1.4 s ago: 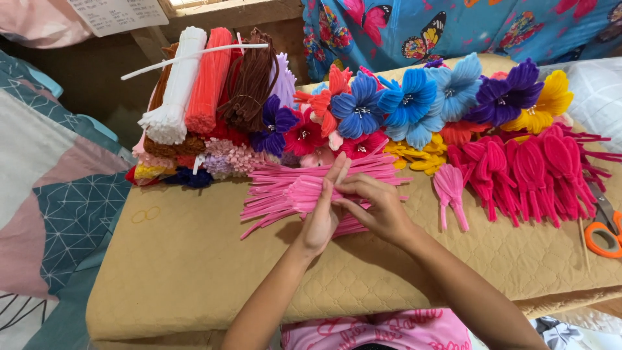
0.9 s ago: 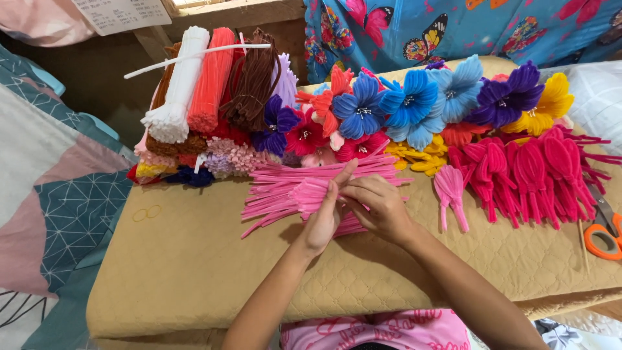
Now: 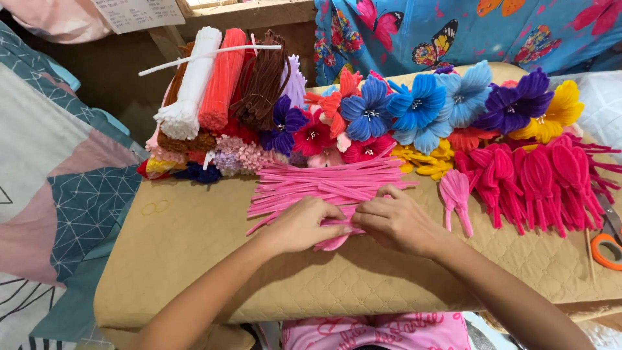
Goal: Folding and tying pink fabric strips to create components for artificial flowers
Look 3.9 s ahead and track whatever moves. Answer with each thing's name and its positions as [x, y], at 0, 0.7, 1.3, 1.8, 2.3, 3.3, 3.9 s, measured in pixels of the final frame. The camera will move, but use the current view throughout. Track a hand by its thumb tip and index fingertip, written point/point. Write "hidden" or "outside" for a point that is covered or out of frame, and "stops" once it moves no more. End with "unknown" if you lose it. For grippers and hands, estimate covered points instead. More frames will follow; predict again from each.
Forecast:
pink pipe-cleaner petal: [333, 235] [338, 249] [342, 251] [350, 242] [338, 212] [348, 210] [340, 217]
left hand: [345, 235]/[345, 229] [354, 233]/[351, 237] [350, 255]/[345, 256] [353, 250]/[346, 255] [344, 215]/[336, 218] [356, 228]/[350, 219] [348, 210]/[348, 214]
right hand: [358, 219]/[357, 222] [359, 231]/[360, 234] [376, 225]/[373, 229] [382, 224]/[383, 226] [356, 219]/[356, 219] [354, 204]/[354, 205] [365, 199]/[359, 200]

